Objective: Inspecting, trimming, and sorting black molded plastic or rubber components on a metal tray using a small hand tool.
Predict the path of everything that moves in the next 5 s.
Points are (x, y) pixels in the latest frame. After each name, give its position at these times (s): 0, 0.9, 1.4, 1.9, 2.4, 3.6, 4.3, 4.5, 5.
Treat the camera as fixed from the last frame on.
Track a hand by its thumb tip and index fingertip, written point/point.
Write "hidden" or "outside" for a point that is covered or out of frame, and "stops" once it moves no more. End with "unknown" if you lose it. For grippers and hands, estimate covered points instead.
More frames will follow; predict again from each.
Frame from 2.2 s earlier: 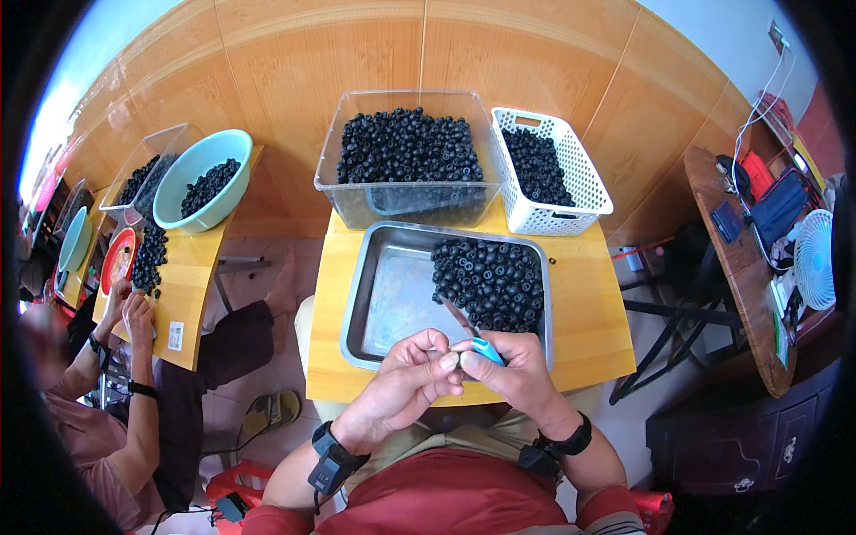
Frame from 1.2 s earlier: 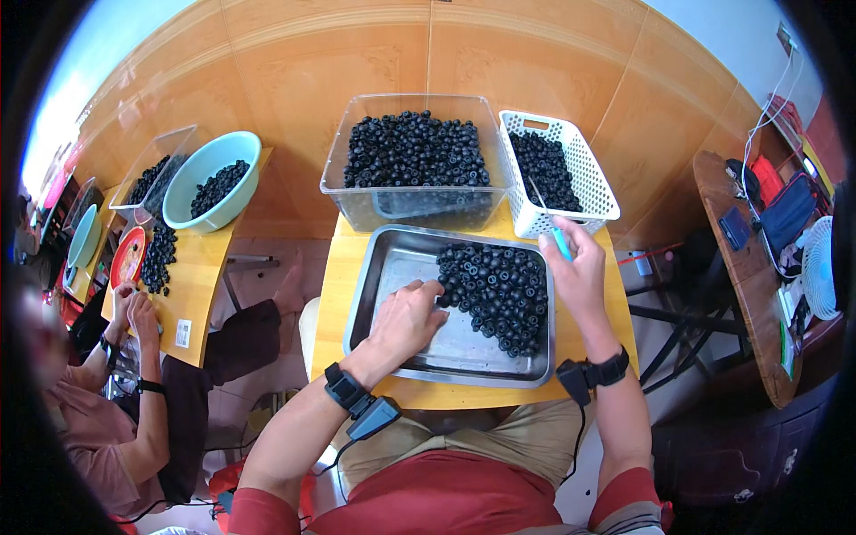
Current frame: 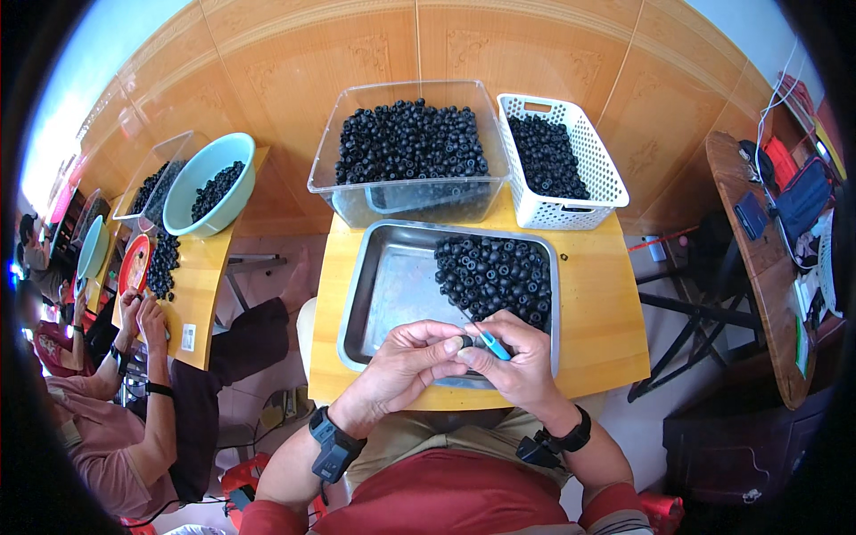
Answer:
blue-handled knife: (483, 334) (471, 355) (470, 362) (455, 368) (569, 185) (519, 312) (481, 341) (478, 346) (480, 351)
small black molded part: (465, 342) (445, 339) (439, 345) (441, 370) hidden hidden hidden hidden hidden
small black molded part: hidden hidden hidden hidden hidden (445, 309) (446, 320) (448, 324) (446, 332)
left hand: (448, 342)/(461, 335) (429, 342)/(439, 333) (421, 350)/(431, 343) (433, 366)/(437, 356) (448, 348)/(445, 345) (452, 319)/(447, 306) (431, 321)/(441, 309) (431, 326)/(440, 315) (430, 336)/(441, 326)
right hand: (463, 352)/(466, 328) (470, 371)/(472, 340) (470, 376)/(473, 346) (447, 382)/(446, 352) (559, 204)/(574, 181) (513, 325)/(519, 304) (478, 357)/(486, 332) stops

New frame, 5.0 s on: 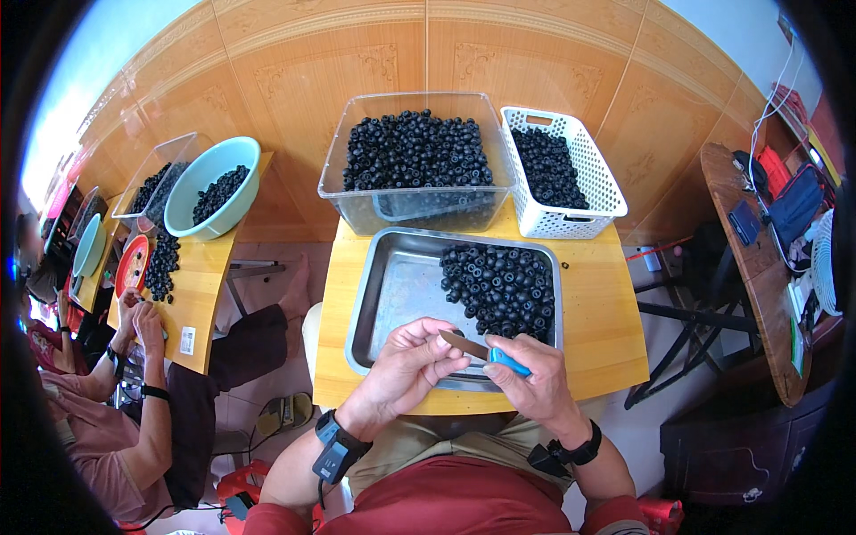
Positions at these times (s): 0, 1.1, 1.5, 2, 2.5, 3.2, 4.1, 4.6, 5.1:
blue-handled knife: (488, 354) (511, 306) (567, 189) (540, 281) (489, 309) (474, 340) (488, 328) (469, 350) (482, 336)
small black molded part: hidden hidden hidden (449, 287) (469, 315) (467, 338) (466, 343) (445, 328) (446, 350)
left hand: (440, 340)/(450, 330) (454, 334)/(450, 329) (445, 289)/(441, 272) (441, 294)/(445, 280) (454, 316)/(462, 306) (460, 341)/(461, 327) (453, 346)/(464, 333) (430, 336)/(438, 324) (429, 351)/(439, 339)
right hand: (486, 366)/(492, 340) (496, 320)/(502, 302) (557, 198)/(568, 183) (528, 290)/(533, 273) (475, 331)/(478, 308) (472, 354)/(469, 322) (476, 351)/(473, 325) (471, 364)/(473, 334) (482, 351)/(486, 325)

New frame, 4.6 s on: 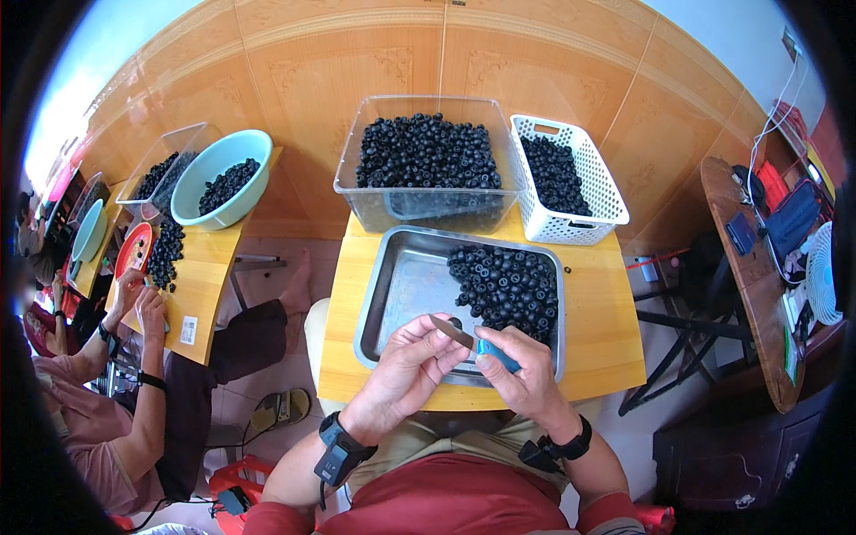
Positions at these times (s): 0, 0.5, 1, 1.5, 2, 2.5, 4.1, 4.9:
blue-handled knife: (477, 345) (490, 333) (474, 345) (476, 352) (583, 193) (551, 276) (546, 331) (530, 336)
small black molded part: (455, 324) (456, 344) (462, 349) (471, 361) hidden hidden hidden hidden
left hand: (441, 331)/(448, 319) (440, 344)/(449, 333) (448, 345)/(456, 336) (456, 357)/(466, 349) (448, 318)/(446, 315) (448, 267)/(447, 249) (450, 301)/(446, 289) (448, 325)/(448, 313)
right hand: (479, 358)/(481, 330) (489, 347)/(494, 323) (466, 365)/(468, 331) (468, 367)/(470, 343) (575, 202)/(586, 188) (542, 286)/(550, 265) (538, 346)/(541, 331) (519, 348)/(518, 334)

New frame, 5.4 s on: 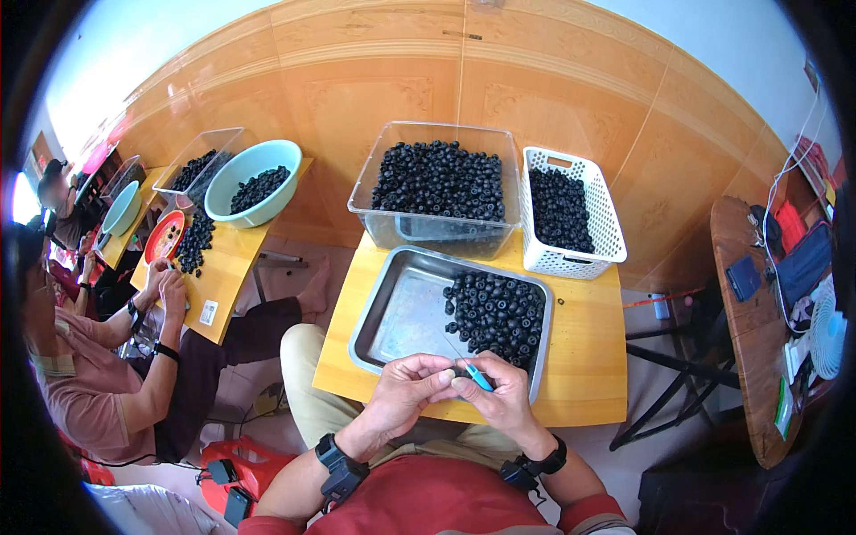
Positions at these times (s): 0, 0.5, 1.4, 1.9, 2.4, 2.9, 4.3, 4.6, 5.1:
blue-handled knife: (469, 368) (480, 360) (466, 380) (460, 405) (465, 388) (438, 411) (563, 356) (570, 368) (563, 373)
small black molded part: (457, 373) (459, 378) (436, 376) (425, 387) (410, 404) (431, 419) hidden hidden hidden
left hand: (443, 374)/(450, 365) (445, 378)/(454, 371) (421, 377)/(429, 371) (408, 392)/(417, 383) (397, 405)/(406, 398) (418, 410)/(424, 406) (444, 297)/(446, 285) (448, 294)/(453, 278) (441, 302)/(450, 288)
right hand: (452, 382)/(458, 364) (465, 377)/(459, 370) (461, 398)/(459, 374) (456, 420)/(462, 391) (462, 406)/(466, 375) (431, 428)/(433, 403) (550, 363)/(557, 359) (556, 373)/(563, 367) (549, 380)/(554, 375)

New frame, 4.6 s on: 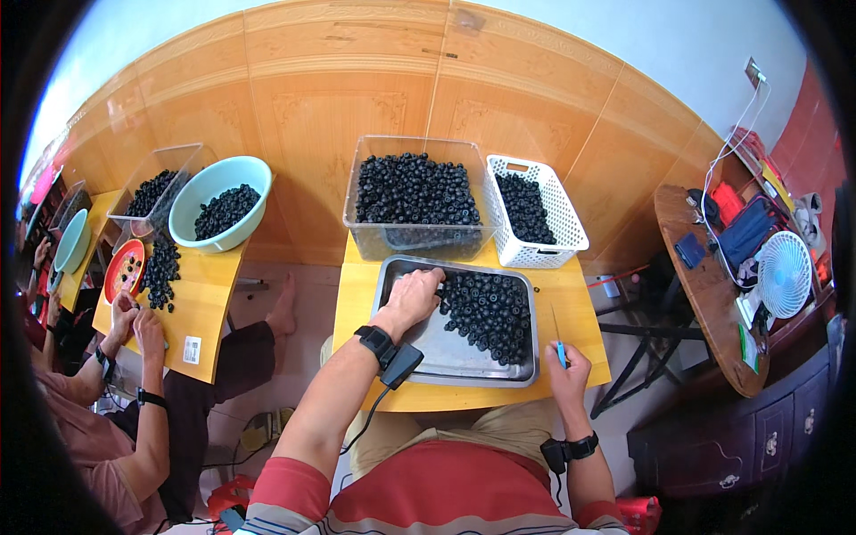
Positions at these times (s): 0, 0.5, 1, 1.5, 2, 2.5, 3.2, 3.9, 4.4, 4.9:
blue-handled knife: (559, 342) (555, 347) (524, 345) (494, 349) (506, 342) (492, 375) (518, 347) (496, 359) (549, 233) (552, 312)
small black molded part: hidden hidden (452, 324) (480, 357) (485, 367) (470, 360) (474, 380) (484, 367) hidden hidden
left hand: (435, 296)/(437, 280) (434, 303)/(439, 289) (443, 326)/(444, 318) (470, 358)/(473, 349) (474, 369)/(482, 361) (461, 367)/(467, 357) (463, 381)/(469, 374) (469, 375)/(470, 368) (435, 317)/(425, 305) (438, 308)/(432, 301)
right hand: (549, 348)/(552, 344) (545, 355)/(547, 351) (513, 354)/(513, 345) (482, 367)/(481, 352) (494, 361)/(487, 359) (495, 386)/(494, 363) (514, 358)/(513, 345) (487, 371)/(487, 358) (542, 244)/(549, 230) (542, 322)/(542, 313)

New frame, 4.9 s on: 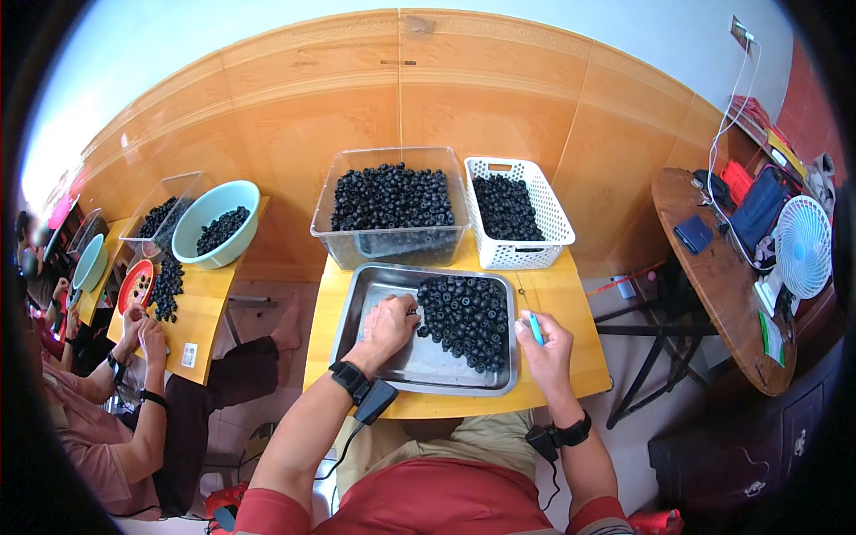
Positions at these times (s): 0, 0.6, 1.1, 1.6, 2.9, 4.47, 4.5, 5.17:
blue-handled knife: (531, 314) (465, 361) (458, 374) (464, 361) (504, 225) (459, 372) (459, 372) (466, 349)
small black molded part: (413, 312) (424, 337) (423, 348) (416, 358) hidden hidden hidden hidden
small black molded part: hidden hidden hidden (421, 331) (421, 331) (426, 348) (425, 349) (418, 368)
left hand: (416, 315)/(412, 309) (413, 337)/(419, 329) (411, 349)/(419, 340) (407, 361)/(416, 353) (420, 349)/(412, 336) (412, 353)/(421, 340) (412, 354)/(421, 341) (404, 369)/(414, 357)
right hand: (519, 325)/(522, 316) (466, 372)/(469, 353) (459, 385)/(463, 364) (463, 374)/(470, 353) (496, 235)/(511, 221) (455, 385)/(462, 362) (455, 385)/(462, 362) (464, 362)/(470, 344)

